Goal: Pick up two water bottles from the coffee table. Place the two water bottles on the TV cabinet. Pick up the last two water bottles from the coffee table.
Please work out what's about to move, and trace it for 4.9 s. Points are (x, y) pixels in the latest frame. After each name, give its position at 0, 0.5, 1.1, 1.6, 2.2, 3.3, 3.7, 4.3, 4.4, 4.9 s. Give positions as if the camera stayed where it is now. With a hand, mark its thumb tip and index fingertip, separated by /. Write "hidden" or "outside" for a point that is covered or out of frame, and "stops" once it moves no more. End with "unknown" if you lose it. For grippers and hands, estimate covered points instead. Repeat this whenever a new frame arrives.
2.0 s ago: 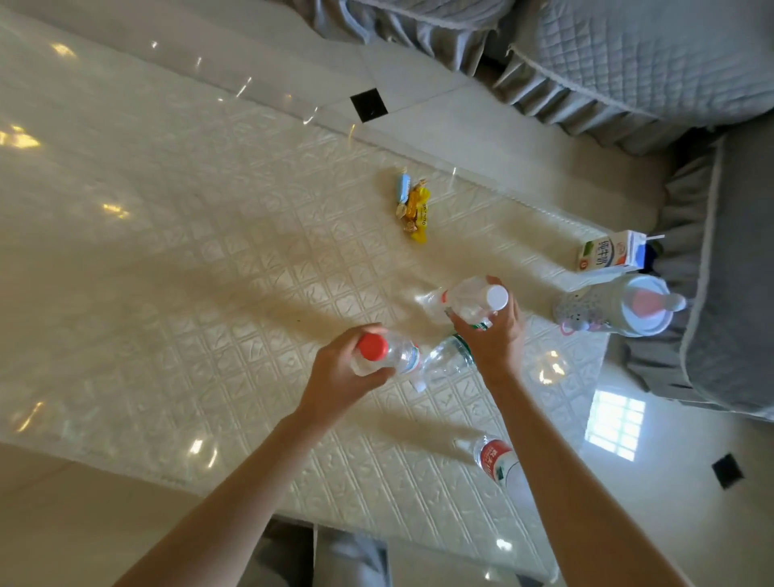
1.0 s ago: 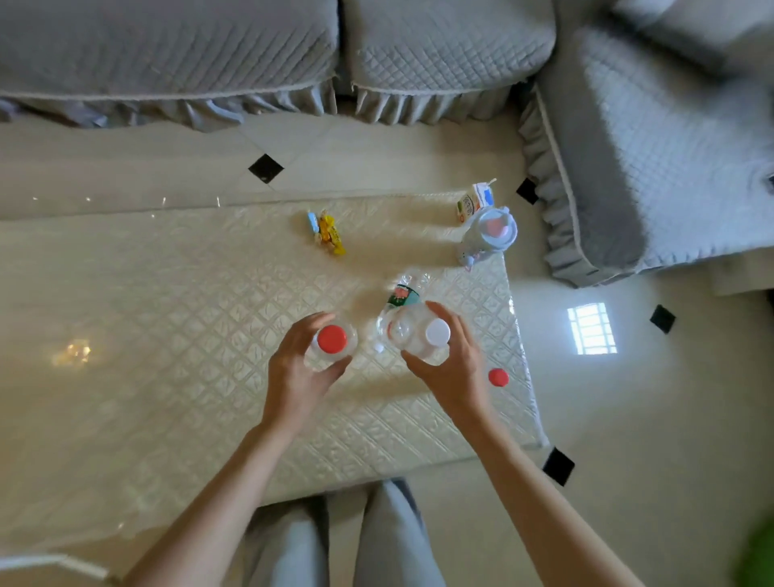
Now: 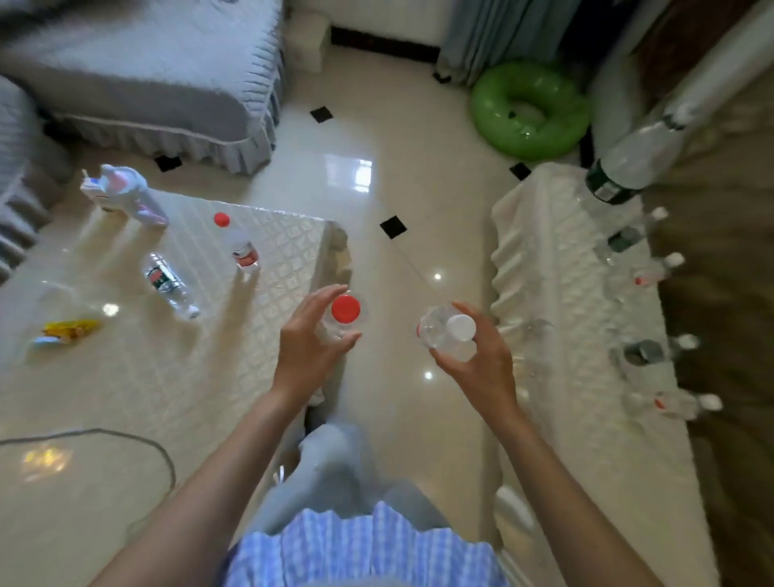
red-capped water bottle with red label: (343, 315) (587, 448) (712, 491) (704, 489) (667, 488) (663, 488) (663, 488) (663, 488) (663, 488) hidden
white-capped clear water bottle: (445, 332) (715, 579) outside (771, 586) (714, 547) (706, 550) (706, 550) (706, 550) (706, 550) hidden
left hand: (360, 334)/(344, 289) (622, 503)/(636, 447) (747, 529)/outside (731, 515)/(749, 490) (683, 506)/(704, 487) (721, 500)/(710, 473) (611, 476)/(603, 452) (359, 497)/(339, 471) (334, 497)/(313, 473) (273, 394)/(249, 379)
right hand: (432, 352)/(453, 306) (674, 575)/(750, 565) outside (758, 576)/outside (704, 546)/(738, 546) outside (709, 520)/(706, 499) (475, 464)/(476, 439) (446, 452)/(448, 426) (362, 326)/(359, 307)

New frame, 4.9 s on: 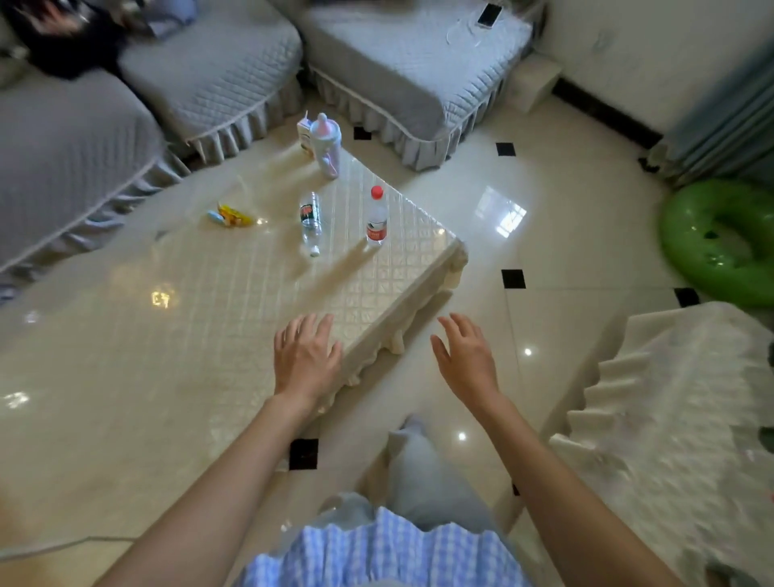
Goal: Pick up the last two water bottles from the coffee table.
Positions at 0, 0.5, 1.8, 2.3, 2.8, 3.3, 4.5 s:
green-label water bottle: (311, 221) (311, 221) (310, 221) (314, 194) (326, 178) (333, 178) (452, 202)
red-capped water bottle with red label: (376, 219) (376, 219) (376, 219) (376, 219) (378, 223) (383, 217) (500, 317)
left hand: (335, 344)/(325, 322) (330, 267)/(315, 260) (324, 248)/(304, 244) (321, 218)/(308, 214) (336, 179)/(325, 169) (346, 181)/(331, 167) (455, 219)/(468, 186)
right hand: (437, 338)/(443, 320) (417, 237)/(419, 226) (376, 207)/(374, 194) (374, 208)/(374, 195) (374, 212)/(372, 196) (381, 209)/(378, 187) (485, 301)/(519, 288)

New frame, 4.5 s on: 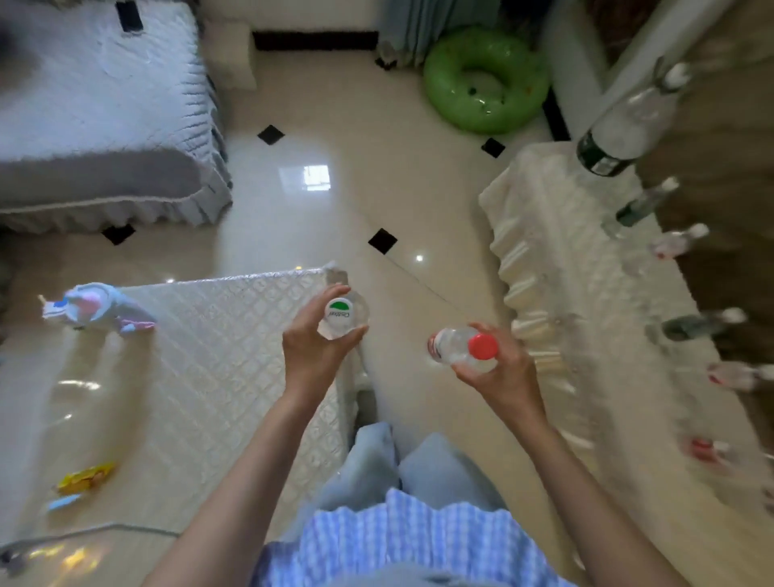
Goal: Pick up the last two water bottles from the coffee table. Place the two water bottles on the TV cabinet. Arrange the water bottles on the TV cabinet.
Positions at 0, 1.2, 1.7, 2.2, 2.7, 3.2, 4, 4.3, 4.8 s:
green-label water bottle: (345, 313) outside outside outside outside outside (754, 577) stops
red-capped water bottle with red label: (461, 347) outside outside outside outside outside outside outside hidden
left hand: (367, 330)/(348, 291) outside outside outside outside outside outside outside outside
right hand: (454, 365)/(469, 329) outside outside outside outside outside outside outside outside

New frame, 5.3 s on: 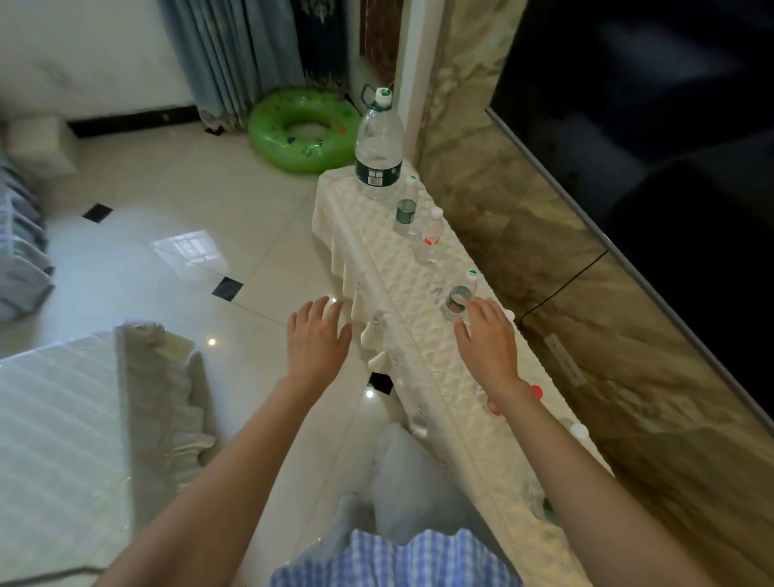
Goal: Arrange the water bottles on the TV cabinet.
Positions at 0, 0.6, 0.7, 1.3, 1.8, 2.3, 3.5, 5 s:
white-capped clear water bottle: (431, 235) (431, 235) (431, 235) (431, 235) (431, 235) (431, 235) (423, 213) (429, 216)
left hand: (346, 324)/(336, 303) (331, 202)/(322, 189) (332, 189)/(324, 177) (362, 153)/(364, 145) (401, 176)/(405, 163) (404, 197)/(417, 187) (404, 202)/(419, 192) (411, 204)/(430, 195)
right hand: (459, 319)/(465, 301) (420, 201)/(427, 194) (419, 185)/(427, 178) (418, 187)/(431, 185) (435, 200)/(455, 201) (423, 217)/(445, 219) (413, 206)/(434, 202) (418, 213)/(439, 207)

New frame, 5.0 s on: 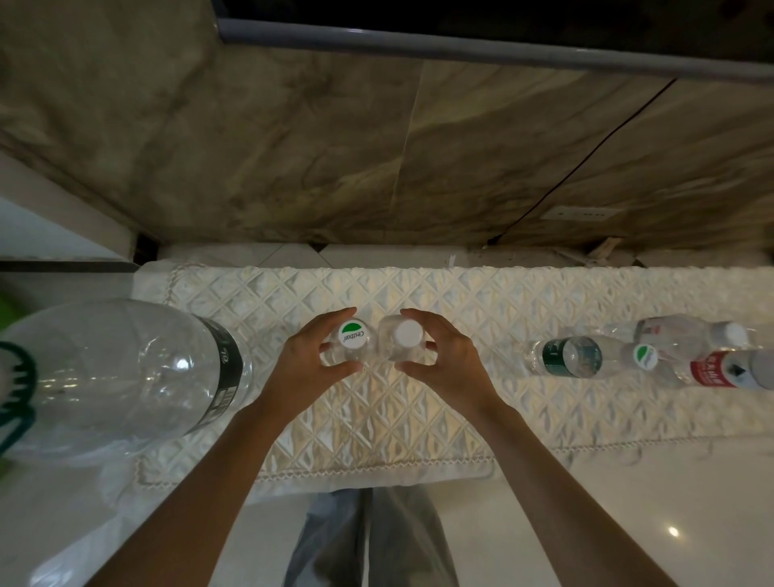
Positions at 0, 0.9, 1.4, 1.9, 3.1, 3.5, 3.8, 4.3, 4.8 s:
small green-label water bottle: (583, 357) (583, 357) (583, 357) (583, 357) (583, 357) (583, 357) (581, 357) (584, 365) (444, 403)
white-capped clear water bottle: (680, 334) (680, 334) (680, 334) (680, 334) (680, 334) (680, 334) (677, 333) (691, 346) (587, 377)
left hand: (360, 366)/(354, 312) (358, 369)/(349, 311) (355, 366)/(347, 314) (355, 366)/(344, 308) (627, 449)/(596, 384) (614, 391)/(587, 337) (609, 385)/(591, 334) (618, 387)/(603, 345) (480, 431)/(452, 382)
right hand: (397, 364)/(402, 311) (400, 367)/(412, 305) (398, 361)/(401, 311) (399, 369)/(411, 305) (749, 467)/(758, 426) (710, 386)/(740, 329) (676, 350)/(686, 301) (689, 371)/(695, 321) (581, 414)/(587, 347)

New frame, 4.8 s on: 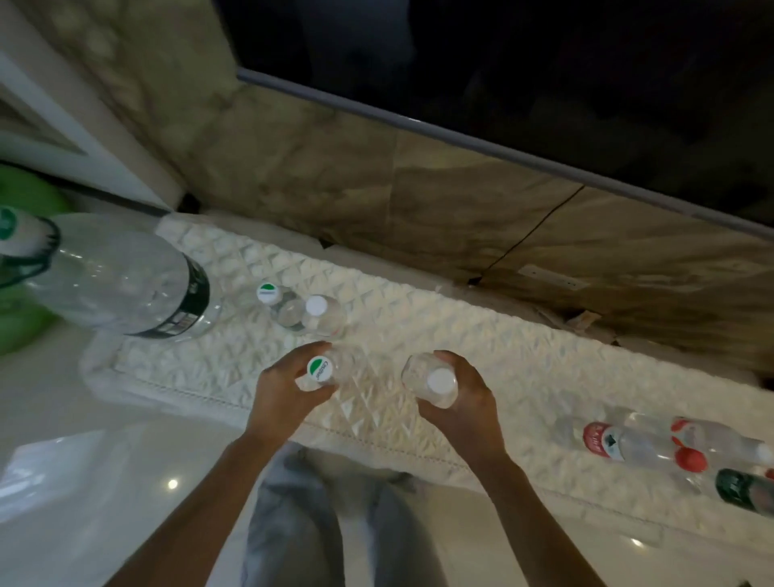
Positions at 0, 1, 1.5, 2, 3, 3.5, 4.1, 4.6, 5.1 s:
small green-label water bottle: (327, 368) (255, 353) (259, 346) (265, 338) stops
white-capped clear water bottle: (431, 379) (305, 362) (303, 357) (303, 348) (304, 349) stops
left hand: (337, 391)/(328, 349) (253, 366)/(250, 335) (259, 357)/(254, 332) (266, 348)/(259, 325) (262, 352)/(255, 324) (265, 350)/(262, 325) (270, 362)/(262, 318) (271, 387)/(275, 353) (439, 490)/(438, 450)
right hand: (413, 402)/(436, 355) (291, 373)/(312, 343) (293, 365)/(307, 344) (292, 355)/(303, 334) (293, 357)/(308, 335) (298, 357)/(312, 335) (289, 360)/(316, 333) (345, 406)/(363, 391) (572, 539)/(565, 510)

